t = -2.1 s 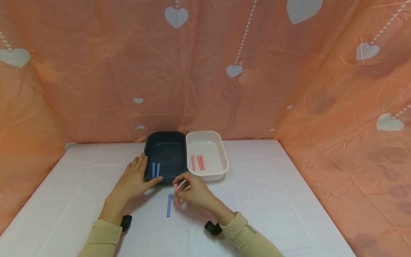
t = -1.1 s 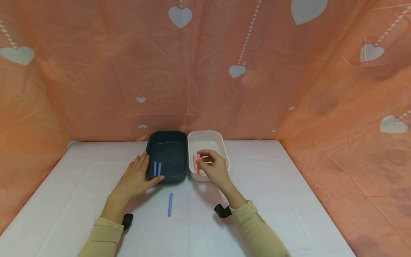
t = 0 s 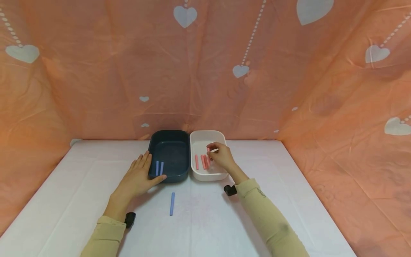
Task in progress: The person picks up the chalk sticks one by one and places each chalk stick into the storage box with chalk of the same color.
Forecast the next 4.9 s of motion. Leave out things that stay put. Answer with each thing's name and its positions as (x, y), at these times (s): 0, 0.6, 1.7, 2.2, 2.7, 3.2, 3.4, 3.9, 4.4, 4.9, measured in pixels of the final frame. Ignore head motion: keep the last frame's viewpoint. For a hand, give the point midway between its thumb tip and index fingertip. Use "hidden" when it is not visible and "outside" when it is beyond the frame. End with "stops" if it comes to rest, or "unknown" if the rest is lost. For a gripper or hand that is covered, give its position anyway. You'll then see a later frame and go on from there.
right hand: (205, 150) (205, 155) (204, 156) (203, 155) (197, 155) (189, 167) (184, 174) (173, 189) (167, 196) (167, 199)

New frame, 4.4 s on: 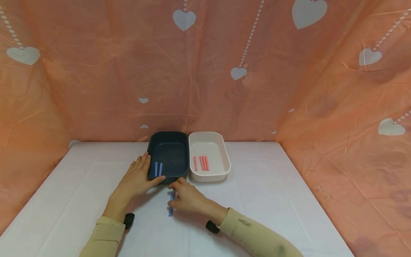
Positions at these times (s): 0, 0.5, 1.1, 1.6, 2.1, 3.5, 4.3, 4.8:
blue chalk stick: (171, 205) (171, 205) (171, 205) (170, 205) (169, 206) (171, 190) (169, 166) (166, 163)
right hand: (166, 197) (165, 200) (165, 201) (163, 201) (162, 201) (164, 182) (164, 159) (161, 156)

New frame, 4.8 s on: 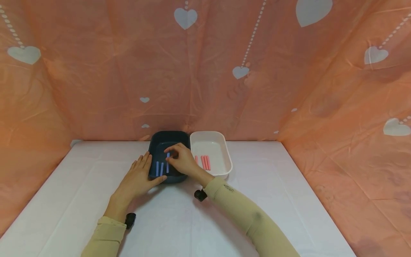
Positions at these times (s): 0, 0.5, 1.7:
right hand: (163, 155) (161, 161) (162, 165)

